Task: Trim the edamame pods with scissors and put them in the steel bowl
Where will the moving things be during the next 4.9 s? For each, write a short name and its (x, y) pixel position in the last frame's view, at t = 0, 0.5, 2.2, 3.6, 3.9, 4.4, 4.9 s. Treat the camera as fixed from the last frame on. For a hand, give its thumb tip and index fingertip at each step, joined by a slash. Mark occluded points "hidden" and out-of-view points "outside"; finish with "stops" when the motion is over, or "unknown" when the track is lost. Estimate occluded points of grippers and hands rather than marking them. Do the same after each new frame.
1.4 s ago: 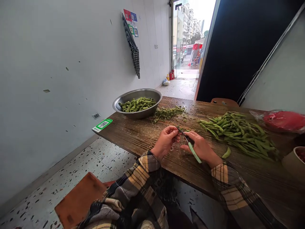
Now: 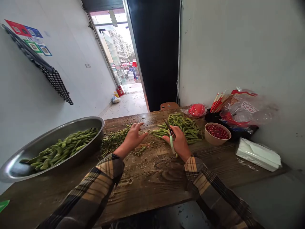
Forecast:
green-handled scissors: (171, 135) (203, 125) (197, 129) (186, 133) (149, 167) (164, 144) (149, 152)
pile of untrimmed edamame pods: (182, 128) (182, 131) hidden (165, 145) (167, 140) stops
edamame pod: hidden hidden hidden (150, 150) (138, 151) (132, 152) (132, 149)
left hand: (147, 133)/(144, 124) (180, 117)/(177, 113) unknown
right hand: (165, 136)/(167, 127) (197, 125)/(200, 118) (190, 127)/(193, 121) (177, 132)/(181, 126) (142, 168)/(145, 159) (156, 145)/(161, 140) (143, 158)/(144, 147)

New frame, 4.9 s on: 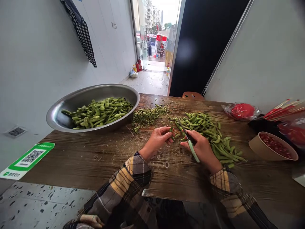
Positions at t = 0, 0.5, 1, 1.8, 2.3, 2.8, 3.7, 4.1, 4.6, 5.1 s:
green-handled scissors: (188, 140) (183, 141) (185, 143) (187, 139) (186, 140) (198, 133) (194, 135) (191, 138) stops
edamame pod: (171, 131) (177, 134) (178, 135) (175, 134) (176, 135) (169, 129) (177, 127) (181, 133) stops
left hand: (175, 133)/(174, 133) (181, 137)/(178, 137) (181, 139)/(178, 139) (174, 133)/(172, 132) (177, 135)/(175, 135) (169, 127)/(168, 129) (178, 133)/(176, 131) (181, 137)/(179, 135) stops
right hand: (181, 143)/(182, 132) (179, 152)/(179, 136) (179, 150)/(178, 137) (181, 145)/(182, 133) (180, 148)/(181, 134) (190, 136)/(191, 127) (187, 138)/(190, 127) (183, 145)/(185, 131) stops

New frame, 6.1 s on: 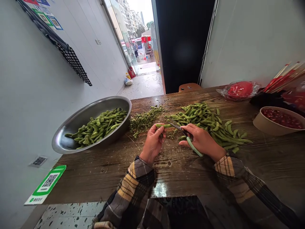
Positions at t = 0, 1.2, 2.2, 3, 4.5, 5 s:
green-handled scissors: (186, 135) (195, 125) (188, 136) (186, 135) (193, 127) (187, 136)
edamame pod: hidden (179, 134) (168, 132) (169, 130) hidden hidden
left hand: (165, 128)/(164, 127) (182, 138)/(181, 136) (176, 132)/(174, 131) (173, 130)/(170, 129) (177, 127)/(175, 128) (175, 131)/(174, 133)
right hand: (179, 143)/(179, 129) (187, 128)/(187, 119) (181, 142)/(180, 132) (180, 143)/(179, 130) (186, 130)/(186, 122) (181, 145)/(179, 132)

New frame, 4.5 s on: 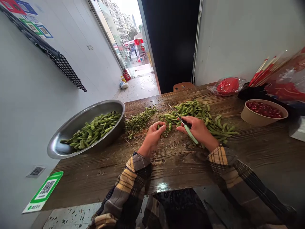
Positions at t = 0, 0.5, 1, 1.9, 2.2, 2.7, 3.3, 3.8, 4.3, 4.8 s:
green-handled scissors: (184, 125) (179, 134) (179, 135) (178, 134) (178, 135) (178, 133) (181, 127) (179, 131) (177, 135) (177, 136)
edamame pod: hidden hidden hidden hidden hidden hidden (170, 126) (164, 125) (159, 129) (160, 131)
left hand: (168, 126)/(167, 126) (166, 129)/(166, 131) (165, 129)/(163, 130) (158, 126)/(157, 126) (162, 128)/(162, 128) (158, 126)/(157, 124) (171, 129)/(169, 129) (165, 127)/(165, 128) (168, 130)/(168, 129) (167, 133)/(166, 133)
right hand: (177, 127)/(177, 120) (173, 142)/(172, 130) (173, 141)/(172, 132) (172, 140)/(172, 129) (171, 140)/(171, 130) (171, 138)/(172, 129) (174, 130)/(175, 123) (172, 138)/(173, 127) (172, 141)/(171, 131) (173, 143)/(172, 135)

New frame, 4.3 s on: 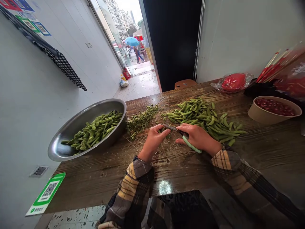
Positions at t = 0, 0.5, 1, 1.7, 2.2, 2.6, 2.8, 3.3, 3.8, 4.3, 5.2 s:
green-handled scissors: (182, 134) (181, 136) (182, 136) (182, 132) (183, 133) (186, 125) (190, 122) (202, 115) (192, 121) (184, 133) (194, 120)
edamame pod: (163, 129) (163, 131) (165, 132) (163, 125) (165, 125) (136, 115) (107, 107) hidden hidden hidden hidden
edamame pod: hidden hidden hidden hidden hidden hidden hidden (194, 142) (170, 124) (167, 126) hidden
left hand: (172, 130)/(172, 129) (172, 133)/(171, 132) (173, 133)/(172, 133) (163, 126)/(160, 125) (165, 126)/(162, 127) (133, 117)/(132, 116) (108, 110)/(104, 106) (191, 146)/(194, 148) (174, 129)/(172, 127) (174, 129)/(174, 130) (197, 157)/(204, 157)
right hand: (176, 141)/(175, 131) (177, 143)/(176, 134) (177, 143)/(176, 134) (176, 140)/(176, 128) (176, 137)/(176, 128) (179, 128)/(180, 120) (183, 123)/(183, 118) (194, 112)/(192, 109) (183, 123)/(183, 117) (177, 143)/(175, 128) (186, 120)/(185, 114)

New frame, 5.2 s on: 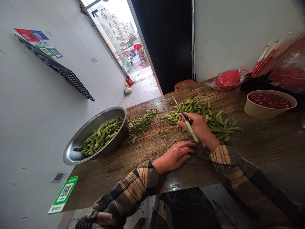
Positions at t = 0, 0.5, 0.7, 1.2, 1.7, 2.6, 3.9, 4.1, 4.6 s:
green-handled scissors: (186, 121) (188, 118) (187, 119) (185, 121) (185, 121) (181, 132) (177, 137) (176, 137) (179, 134)
edamame pod: hidden hidden hidden hidden (178, 132) (156, 129) (160, 136) (159, 136) (155, 131)
left hand: (191, 156)/(198, 156) (165, 115)/(167, 113) (173, 118)/(176, 115) (167, 134)/(170, 133) (178, 135)/(178, 135) (157, 131)/(158, 131) (166, 135)/(168, 134) (166, 135)/(168, 135) (160, 132)/(160, 133)
right hand: (178, 122)/(177, 116) (179, 120)/(179, 115) (179, 121)/(179, 115) (178, 122)/(178, 117) (177, 124)/(177, 118) (174, 138)/(173, 128) (172, 146)/(169, 132) (172, 145)/(169, 132) (173, 140)/(173, 129)

